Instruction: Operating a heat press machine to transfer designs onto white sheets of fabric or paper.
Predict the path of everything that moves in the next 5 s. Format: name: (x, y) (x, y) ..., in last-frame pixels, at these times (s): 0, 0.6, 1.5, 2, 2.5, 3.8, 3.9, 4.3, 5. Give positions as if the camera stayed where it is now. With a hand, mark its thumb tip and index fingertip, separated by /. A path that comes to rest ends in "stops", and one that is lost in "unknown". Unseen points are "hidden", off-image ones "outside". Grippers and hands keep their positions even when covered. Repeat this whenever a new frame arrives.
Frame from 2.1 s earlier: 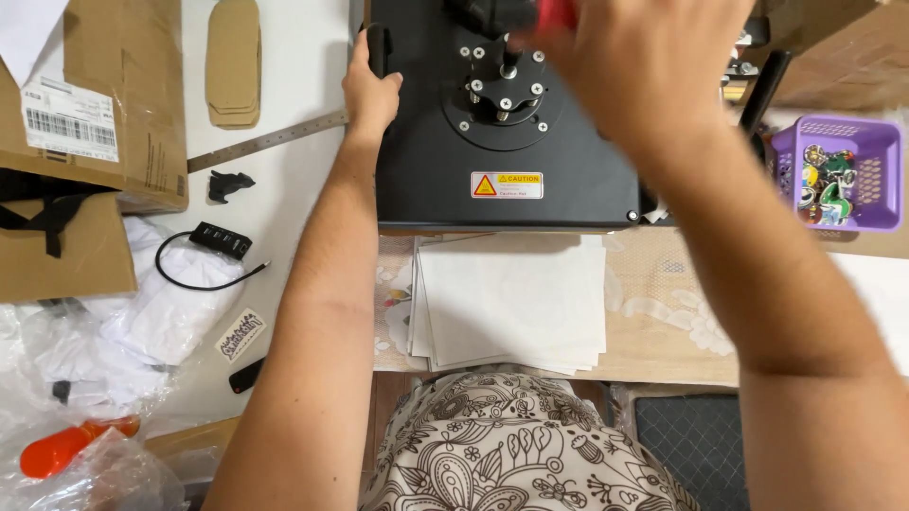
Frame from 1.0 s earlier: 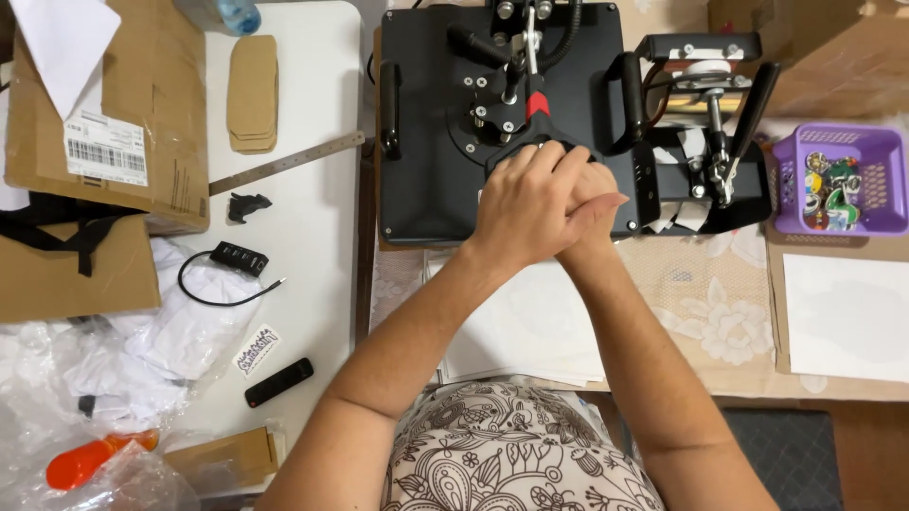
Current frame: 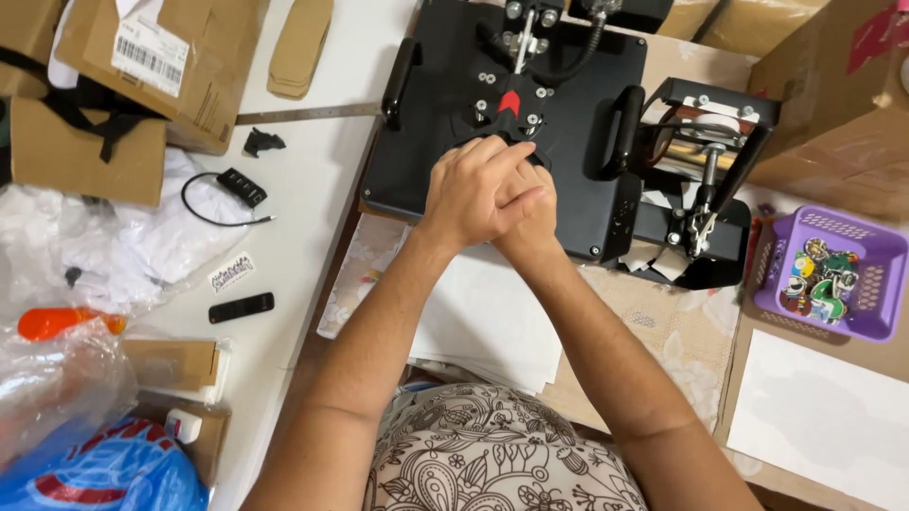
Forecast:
left hand: (542, 192)/(531, 146) (534, 203)/(525, 148) (414, 82)/(384, 47) (416, 76)/(399, 57) (410, 77)/(400, 63) stops
right hand: (487, 177)/(499, 187) (489, 173)/(500, 187) (457, 168)/(480, 175) (433, 170)/(479, 181) (435, 172)/(474, 168) (446, 182)/(465, 154) stops

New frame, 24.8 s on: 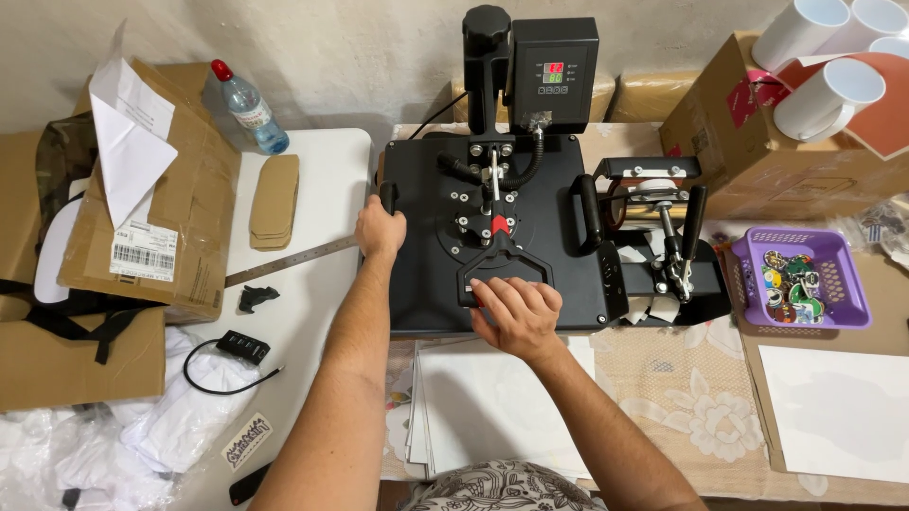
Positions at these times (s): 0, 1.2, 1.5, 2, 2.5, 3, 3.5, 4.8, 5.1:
left hand: (394, 216)/(382, 208) (394, 215)/(382, 209) (394, 215)/(382, 208) (395, 215)/(382, 209) (395, 215)/(382, 209) (394, 215)/(383, 209) (395, 215)/(383, 209) (393, 216)/(376, 201) (394, 216)/(377, 178)

